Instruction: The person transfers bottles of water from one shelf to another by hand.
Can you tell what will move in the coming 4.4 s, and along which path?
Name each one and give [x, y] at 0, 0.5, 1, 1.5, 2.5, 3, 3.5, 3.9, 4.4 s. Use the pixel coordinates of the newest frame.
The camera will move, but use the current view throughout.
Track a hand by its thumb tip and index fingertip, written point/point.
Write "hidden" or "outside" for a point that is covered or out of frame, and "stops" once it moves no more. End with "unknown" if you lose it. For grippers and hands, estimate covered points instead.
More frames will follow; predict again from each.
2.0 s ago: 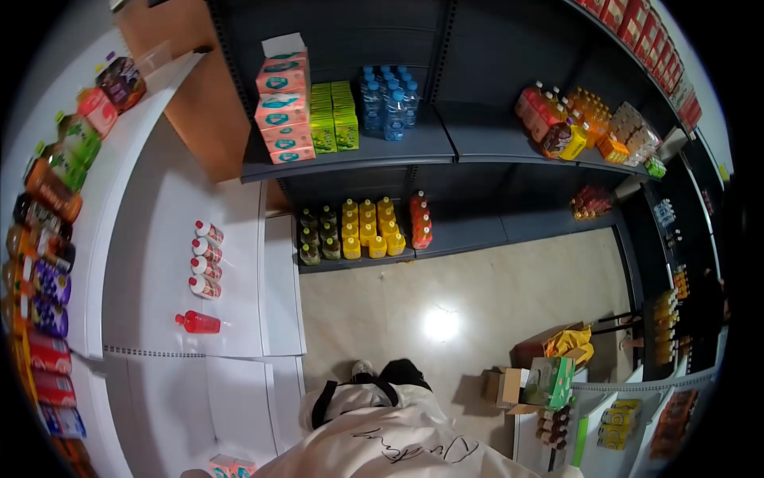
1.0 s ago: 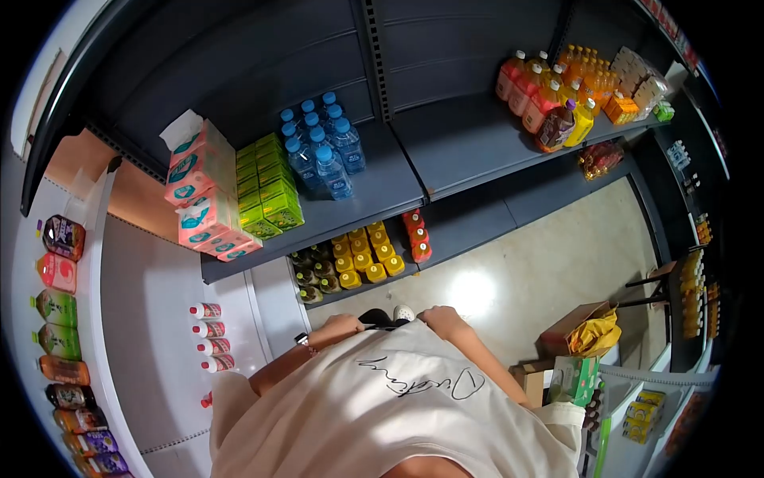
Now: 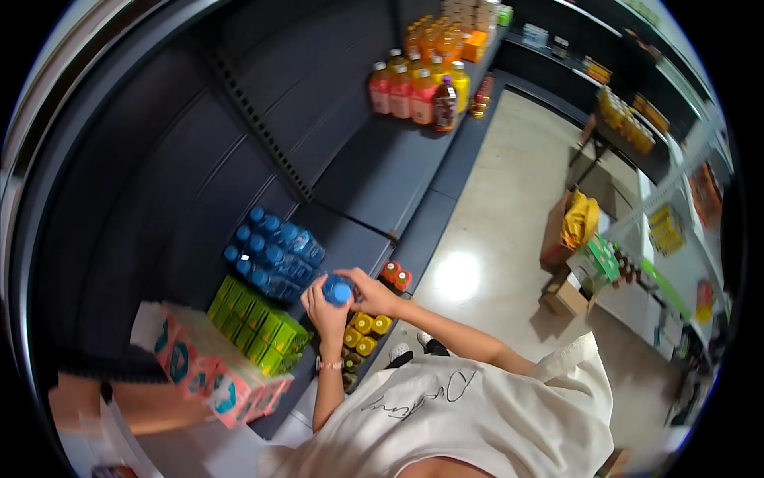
clear water bottle with blue cap: [341, 290] [451, 341] [549, 439] outside [662, 394] [682, 382] [691, 377] hidden hidden
left hand: [346, 292]/[327, 276] [470, 366]/[472, 330] [556, 464]/[587, 428] outside/[601, 475] [669, 397]/[672, 391] [686, 383]/[687, 378] [694, 378]/[695, 374] unknown
right hand: [349, 302]/[338, 271] [447, 366]/[466, 340] [558, 452]/[571, 436] outside [672, 397]/[667, 389] [690, 383]/[688, 380] [697, 377]/[695, 377] unknown

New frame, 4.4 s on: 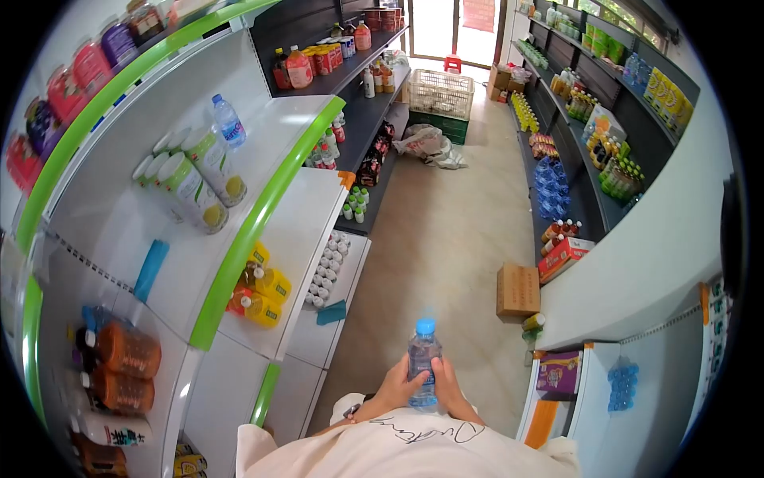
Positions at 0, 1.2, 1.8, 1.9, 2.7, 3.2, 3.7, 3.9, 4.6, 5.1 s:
clear water bottle with blue cap: [424, 362] [308, 67] [270, 70] [269, 69] [272, 64] [272, 64] [272, 64] hidden hidden hidden
left hand: [427, 371]/[422, 349] [313, 73]/[298, 68] [275, 68]/[264, 70] [273, 67]/[262, 69] [380, 117]/[369, 122] [464, 225]/[462, 243] [439, 279]/[431, 300] [425, 339]/[419, 360] outside outside
right hand: [433, 357]/[427, 346] [318, 76]/[308, 66] [275, 79]/[267, 72] [272, 77]/[265, 68] [346, 90]/[330, 81] [395, 188]/[381, 189] [377, 285]/[365, 294] [388, 371]/[376, 385] outside outside

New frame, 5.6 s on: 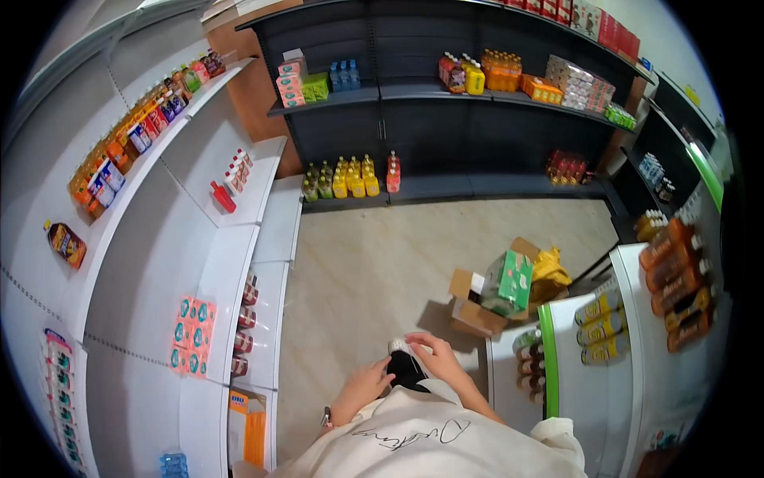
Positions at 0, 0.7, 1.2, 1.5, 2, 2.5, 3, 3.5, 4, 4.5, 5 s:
clear water bottle with blue cap: [355, 76] [355, 76] [355, 76] [355, 76] [355, 76] [346, 80] [349, 91] [333, 131] [282, 172] [267, 226] [290, 296]
left hand: [394, 376]/[388, 357] [386, 211]/[384, 204] [347, 130]/[346, 126] [335, 115]/[335, 113] [330, 77]/[329, 76] [339, 56]/[339, 50] [338, 57]/[341, 54] [321, 84]/[335, 82] [264, 118]/[274, 124] [243, 165]/[250, 178] [266, 220]/[273, 238]
right hand: [413, 346]/[409, 338] [414, 200]/[413, 198] [367, 110]/[364, 111] [354, 96]/[350, 98] [343, 70]/[342, 71] [340, 59]/[346, 56] [338, 63]/[347, 59] [325, 85]/[333, 94] [262, 110]/[260, 120] [240, 157]/[237, 177] [265, 224]/[266, 250]

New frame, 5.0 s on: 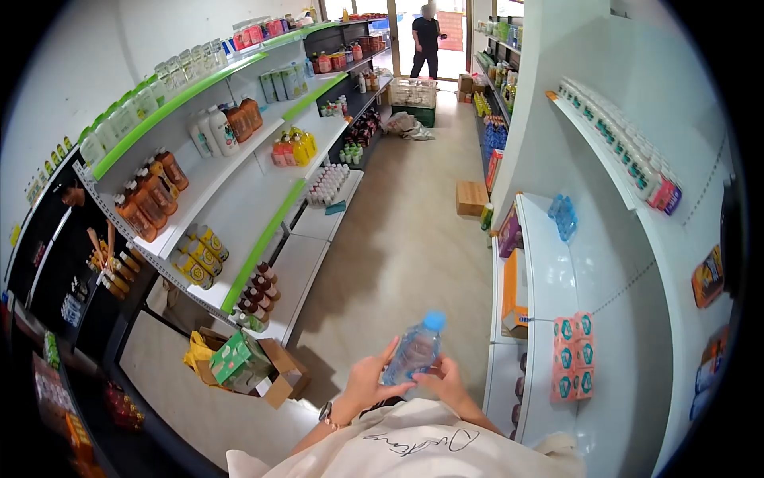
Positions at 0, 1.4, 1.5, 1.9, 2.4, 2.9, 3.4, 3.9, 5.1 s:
clear water bottle with blue cap: [414, 351] [368, 147] [367, 133] [361, 96] [357, 86] [358, 60] [340, 39] [317, 46] [321, 34]
left hand: [412, 382]/[395, 335] [365, 142]/[358, 130] [363, 130]/[357, 118] [357, 96]/[353, 85] [357, 85]/[351, 81] [359, 62]/[354, 58] [343, 44]/[339, 41] [319, 49]/[313, 48] [344, 47]/[338, 48]
right hand: [413, 376]/[416, 347] [365, 140]/[369, 142] [363, 128]/[366, 130] [357, 95]/[361, 93] [356, 85]/[358, 86] [359, 62]/[360, 62] [342, 45]/[341, 41] [319, 48]/[315, 46] [330, 41]/[326, 39]

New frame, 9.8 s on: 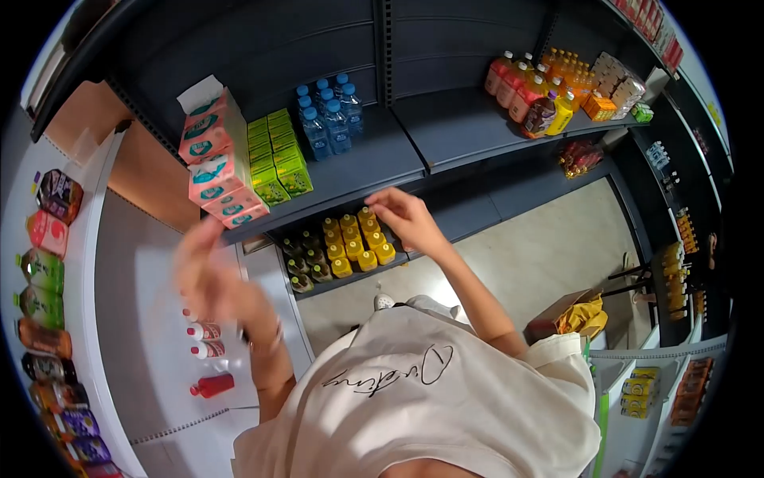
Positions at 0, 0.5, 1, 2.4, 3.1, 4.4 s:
clear water bottle with blue cap: [316, 134] [316, 136] [307, 154] outside [521, 477] outside
left hand: [206, 268]/[217, 245] [311, 112]/[291, 100] [311, 119]/[301, 112] outside outside unknown
right hand: [374, 206]/[368, 200] [307, 135]/[317, 121] [313, 155]/[330, 138] outside outside unknown

